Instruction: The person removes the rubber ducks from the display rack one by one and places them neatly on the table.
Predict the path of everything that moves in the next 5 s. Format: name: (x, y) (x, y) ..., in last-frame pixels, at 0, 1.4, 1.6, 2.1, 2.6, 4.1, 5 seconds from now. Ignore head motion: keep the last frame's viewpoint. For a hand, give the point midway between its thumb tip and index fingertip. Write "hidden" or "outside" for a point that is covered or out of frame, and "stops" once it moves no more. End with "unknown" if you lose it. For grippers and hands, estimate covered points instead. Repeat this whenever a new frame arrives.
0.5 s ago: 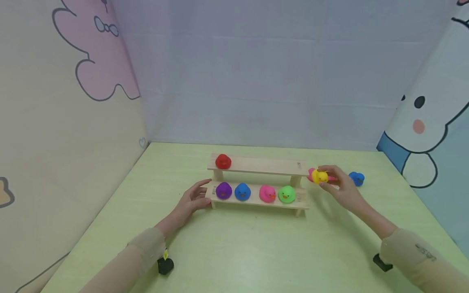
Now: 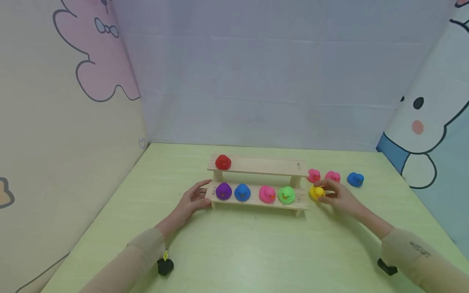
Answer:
right hand: (315, 191) (315, 192) (315, 191) (315, 191) (315, 191) (314, 192) (284, 152)

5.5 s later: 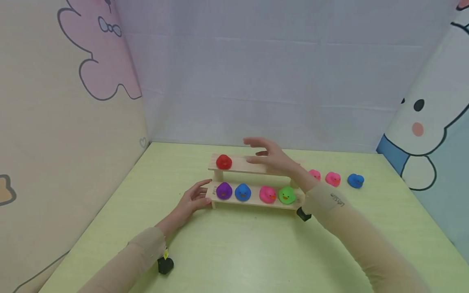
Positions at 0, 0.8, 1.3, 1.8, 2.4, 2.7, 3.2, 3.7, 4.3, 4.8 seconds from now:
red rubber duck: (224, 162) (224, 162) (223, 162) (223, 162) (223, 161) (224, 161) (224, 160) (226, 157) (247, 153) (264, 157)
right hand: (244, 149) (220, 157) (220, 160) (220, 161) (220, 161) (221, 160) (221, 159) (223, 156) (245, 152) (260, 157)

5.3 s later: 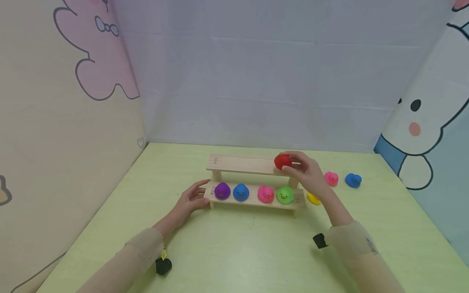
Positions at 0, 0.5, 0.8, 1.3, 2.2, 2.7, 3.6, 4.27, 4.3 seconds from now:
red rubber duck: (283, 162) (310, 166) (321, 172) (331, 186) (337, 196) stops
right hand: (281, 161) (310, 165) (321, 172) (331, 185) (335, 194) (336, 194) (337, 195) (331, 182) (330, 180)

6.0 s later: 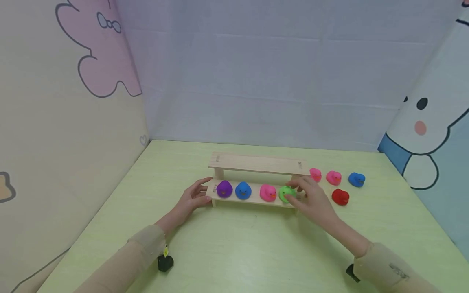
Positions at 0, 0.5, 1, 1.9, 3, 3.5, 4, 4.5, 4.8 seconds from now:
green rubber duck: (287, 194) (287, 193) (289, 191) (298, 183) (330, 169) (354, 171) (366, 182) (368, 188) (365, 194)
right hand: (286, 192) (284, 195) (287, 191) (300, 184) (334, 171) (357, 170) (369, 181) (370, 187) (366, 193)

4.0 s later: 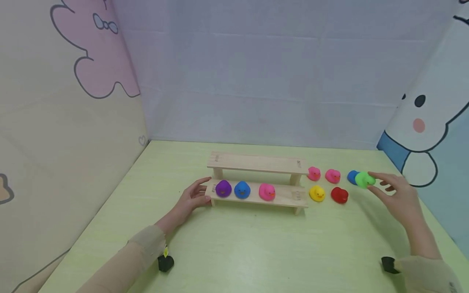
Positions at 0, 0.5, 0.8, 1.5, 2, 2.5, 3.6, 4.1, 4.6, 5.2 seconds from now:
green rubber duck: (364, 180) (366, 186) (364, 192) (362, 195) stops
right hand: (368, 180) (369, 185) (365, 191) (363, 195) (364, 195) (364, 194) (358, 180) (336, 175) (310, 176) (287, 181)

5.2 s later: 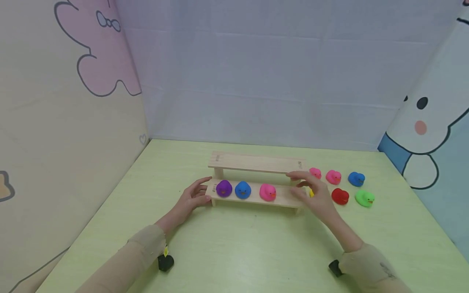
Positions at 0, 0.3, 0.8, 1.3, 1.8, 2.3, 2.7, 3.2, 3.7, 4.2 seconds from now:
pink rubber duck: (268, 192) (268, 192) (268, 192) (268, 191) (268, 192) (269, 192) (268, 192) (268, 192) (273, 192) (299, 195)
right hand: (288, 182) (278, 184) (266, 189) (266, 189) (265, 191) (266, 190) (266, 191) (266, 191) (272, 190) (299, 193)

